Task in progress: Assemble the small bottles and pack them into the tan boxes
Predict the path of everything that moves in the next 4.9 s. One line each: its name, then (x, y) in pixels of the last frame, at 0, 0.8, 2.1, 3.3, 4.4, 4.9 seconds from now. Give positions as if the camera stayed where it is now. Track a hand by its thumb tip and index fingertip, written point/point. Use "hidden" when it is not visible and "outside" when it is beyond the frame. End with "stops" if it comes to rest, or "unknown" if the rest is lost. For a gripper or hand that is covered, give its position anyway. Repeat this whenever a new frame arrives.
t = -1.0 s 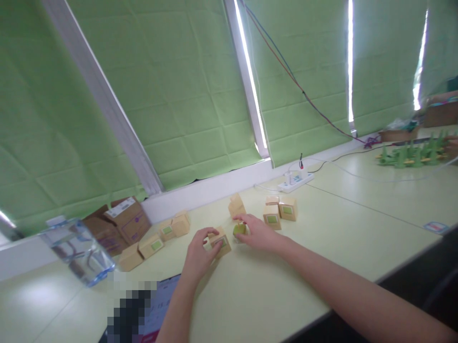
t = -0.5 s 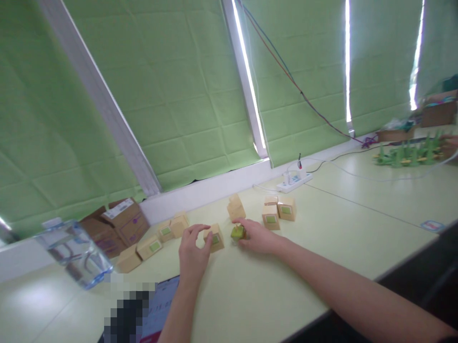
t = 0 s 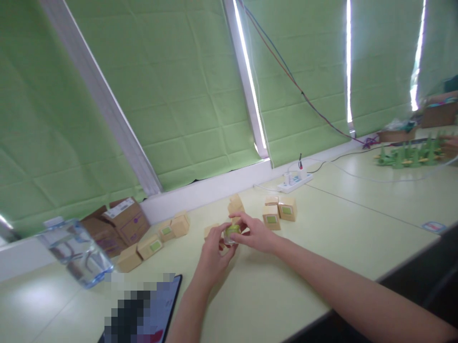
tan box with green label: (236, 207) (232, 216) (238, 253) (238, 253) (234, 249) (231, 258)
green bottle cap: (233, 231) (217, 230) (219, 234) (231, 231) hidden (228, 249)
left hand: (235, 243)/(232, 225) (228, 240)/(216, 231) (229, 241)/(221, 223) (230, 240)/(233, 227) (230, 237)/(223, 218) (222, 233)/(219, 224)
right hand: (232, 237)/(230, 219) (231, 209)/(227, 205) (235, 239)/(228, 218) (241, 230)/(230, 215) (236, 232)/(232, 227) (233, 238)/(229, 240)

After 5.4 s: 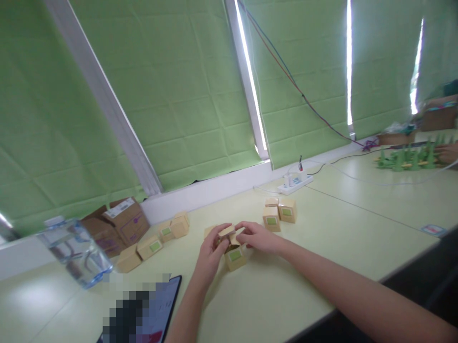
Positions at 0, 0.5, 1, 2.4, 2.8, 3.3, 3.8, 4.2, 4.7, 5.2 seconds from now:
tan box with green label: (234, 254) (237, 251) (238, 251) (231, 234) (231, 234) (231, 234) (231, 235) (237, 236) (235, 237) (241, 236)
left hand: (230, 238)/(232, 226) (234, 237)/(239, 235) (234, 238)/(238, 236) (242, 255)/(241, 264) (242, 255)/(242, 263) (239, 252)/(238, 260) (238, 252)/(241, 260) (229, 238)/(230, 242) (234, 242)/(234, 227) (229, 237)/(229, 226)
right hand: (238, 238)/(233, 234) (241, 234)/(233, 234) (237, 232)/(232, 234) (242, 248)/(241, 252) (243, 250)/(243, 255) (241, 243)/(242, 248) (237, 247)/(228, 231) (241, 242)/(237, 223) (239, 242)/(238, 218) (238, 235)/(237, 217)

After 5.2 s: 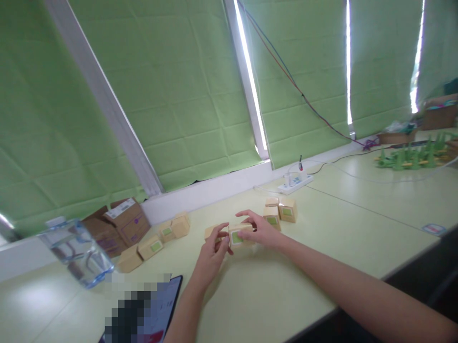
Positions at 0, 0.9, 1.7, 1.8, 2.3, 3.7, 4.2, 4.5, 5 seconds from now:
tan box with green label: (241, 235) (241, 240) (242, 235) (242, 235) (239, 235) (233, 232) (226, 231) stops
small clear bottle body: hidden hidden hidden hidden hidden (229, 252) (232, 259) (233, 259) (240, 251)
left hand: (229, 237)/(229, 226) (227, 247)/(234, 232) (227, 236)/(228, 238) (227, 235)/(226, 241) (227, 236)/(229, 232) (224, 237)/(228, 239) (229, 242)/(232, 246) (233, 246)/(236, 245) (219, 235)/(223, 238)
right hand: (238, 235)/(238, 217) (236, 238)/(233, 231) (237, 228)/(236, 228) (237, 229)/(236, 226) (237, 231)/(237, 222) (243, 236)/(243, 223) (245, 228)/(243, 208) (239, 236)/(242, 243) (237, 267)/(241, 253)

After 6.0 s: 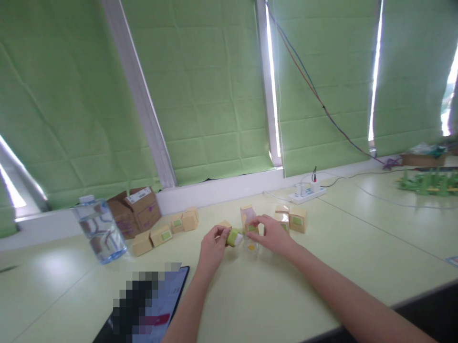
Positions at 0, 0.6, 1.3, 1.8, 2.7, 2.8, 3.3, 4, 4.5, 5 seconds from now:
green bottle cap: (233, 237) (244, 232) (241, 239) (239, 244) (236, 246) (236, 246) (230, 235) (245, 236) (246, 232) (248, 227)
white bottle insert: (239, 240) (247, 236) (243, 236) (244, 235) (250, 227) (248, 233) (244, 256) stops
left hand: (231, 230)/(230, 235) (242, 234)/(242, 230) (239, 234)/(241, 229) (238, 232)/(244, 231) (235, 235)/(238, 239) (235, 236)/(239, 241) (228, 229)/(232, 231) (237, 230)/(239, 228) (239, 238)/(239, 235) (241, 237)/(239, 229)
right hand: (249, 235)/(251, 227) (243, 243)/(242, 228) (241, 243)/(238, 236) (244, 245)/(241, 236) (249, 234)/(247, 222) (247, 241)/(246, 229) (241, 269)/(240, 252) (247, 235)/(242, 233) (245, 233)/(240, 234) (248, 227)/(240, 229)

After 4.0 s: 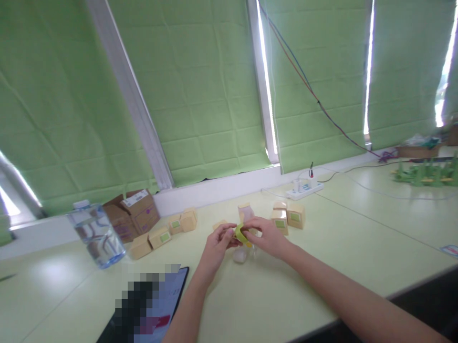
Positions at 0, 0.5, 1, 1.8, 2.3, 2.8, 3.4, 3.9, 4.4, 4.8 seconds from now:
tan box with green label: (220, 227) (220, 227) (220, 227) (220, 227) (220, 227) (220, 227) (220, 227) (220, 227) (221, 232) (230, 236)
green bottle cap: (242, 235) (243, 232) (245, 226) (243, 233) (231, 229) (229, 235) (235, 237) (236, 243) stops
small yellow ring: hidden hidden (238, 231) (236, 230) (247, 224) (246, 231) (261, 257) stops
left hand: (234, 229)/(236, 227) (237, 237)/(237, 234) (238, 236)/(237, 229) (240, 235)/(239, 224) (236, 233)/(234, 222) (235, 238)/(234, 228) (236, 238)/(233, 246) (234, 238)/(234, 240) (222, 236)/(214, 227) (227, 230)/(228, 223)
right hand: (244, 233)/(240, 232) (242, 232)/(237, 233) (245, 226)/(238, 228) (241, 236)/(240, 237) (250, 224)/(252, 229) (248, 234)/(249, 237) (249, 238)/(247, 240) (243, 250)/(243, 247) (245, 240)/(244, 242) (247, 228)/(240, 218)

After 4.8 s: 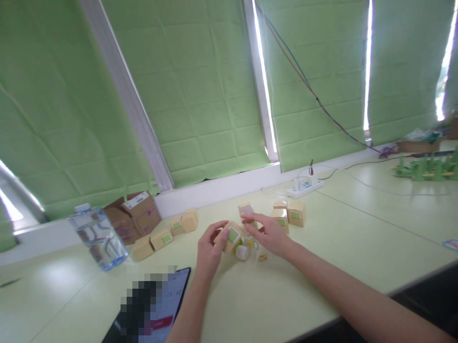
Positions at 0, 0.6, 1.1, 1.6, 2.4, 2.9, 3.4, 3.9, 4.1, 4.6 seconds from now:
tan box with green label: (231, 236) (231, 243) (231, 244) (231, 244) (232, 241) (228, 238) (226, 235) (232, 236) (234, 237) (240, 239)
left hand: (228, 230)/(229, 223) (234, 237)/(239, 231) (234, 239)/(239, 233) (234, 238)/(239, 233) (237, 238)/(235, 228) (226, 230)/(229, 225) (223, 227)/(227, 225) (229, 230)/(231, 226) (234, 232)/(233, 226) (238, 233)/(238, 223)
right hand: (248, 227)/(241, 218) (245, 242)/(237, 228) (246, 243)/(237, 230) (245, 244)/(237, 230) (247, 244)/(237, 228) (260, 229)/(244, 220) (247, 231)/(238, 226) (245, 231)/(240, 228) (244, 233)/(238, 228) (255, 214)/(252, 219)

